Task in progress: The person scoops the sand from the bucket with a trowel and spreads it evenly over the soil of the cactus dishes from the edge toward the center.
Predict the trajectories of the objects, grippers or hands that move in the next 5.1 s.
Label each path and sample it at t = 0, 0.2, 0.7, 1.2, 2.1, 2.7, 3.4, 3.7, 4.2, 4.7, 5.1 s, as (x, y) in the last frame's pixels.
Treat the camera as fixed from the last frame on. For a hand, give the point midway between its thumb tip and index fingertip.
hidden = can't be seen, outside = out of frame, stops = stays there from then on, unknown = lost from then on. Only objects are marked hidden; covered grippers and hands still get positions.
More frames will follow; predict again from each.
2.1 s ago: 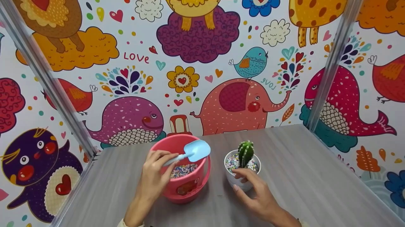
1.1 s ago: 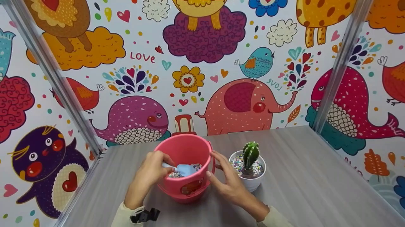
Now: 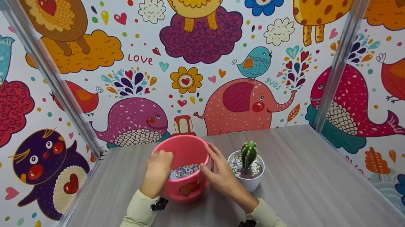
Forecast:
light blue plastic trowel: (172, 175) (173, 174) (180, 173) (180, 172) (186, 162) (186, 157) stops
left hand: (167, 168) (167, 166) (175, 174) (174, 174) (180, 166) (176, 163) stops
right hand: (203, 157) (202, 156) (202, 156) (202, 157) (202, 157) (202, 157) (204, 160) (206, 167) (215, 179) (237, 189) (253, 180)

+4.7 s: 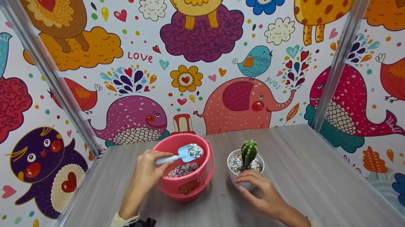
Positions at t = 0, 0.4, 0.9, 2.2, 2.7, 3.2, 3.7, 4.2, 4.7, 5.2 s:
light blue plastic trowel: (184, 154) (187, 153) (191, 152) (221, 164) (223, 164) (222, 164) (221, 162) (220, 159) (222, 164) (222, 166)
left hand: (172, 160) (174, 160) (178, 160) (213, 168) (215, 168) (216, 168) (215, 166) (214, 163) (215, 168) (215, 171)
right hand: (237, 188) (253, 178) (254, 167) (253, 169) (250, 169) (251, 168) (250, 169) stops

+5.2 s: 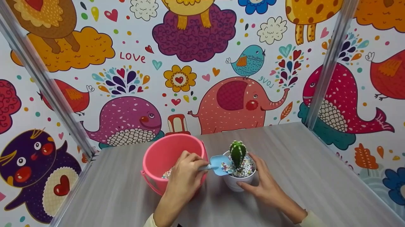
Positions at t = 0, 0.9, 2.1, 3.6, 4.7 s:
light blue plastic trowel: (216, 166) (219, 167) (224, 171) (211, 162) (180, 152)
left hand: (210, 171) (214, 173) (220, 175) (207, 171) (171, 161)

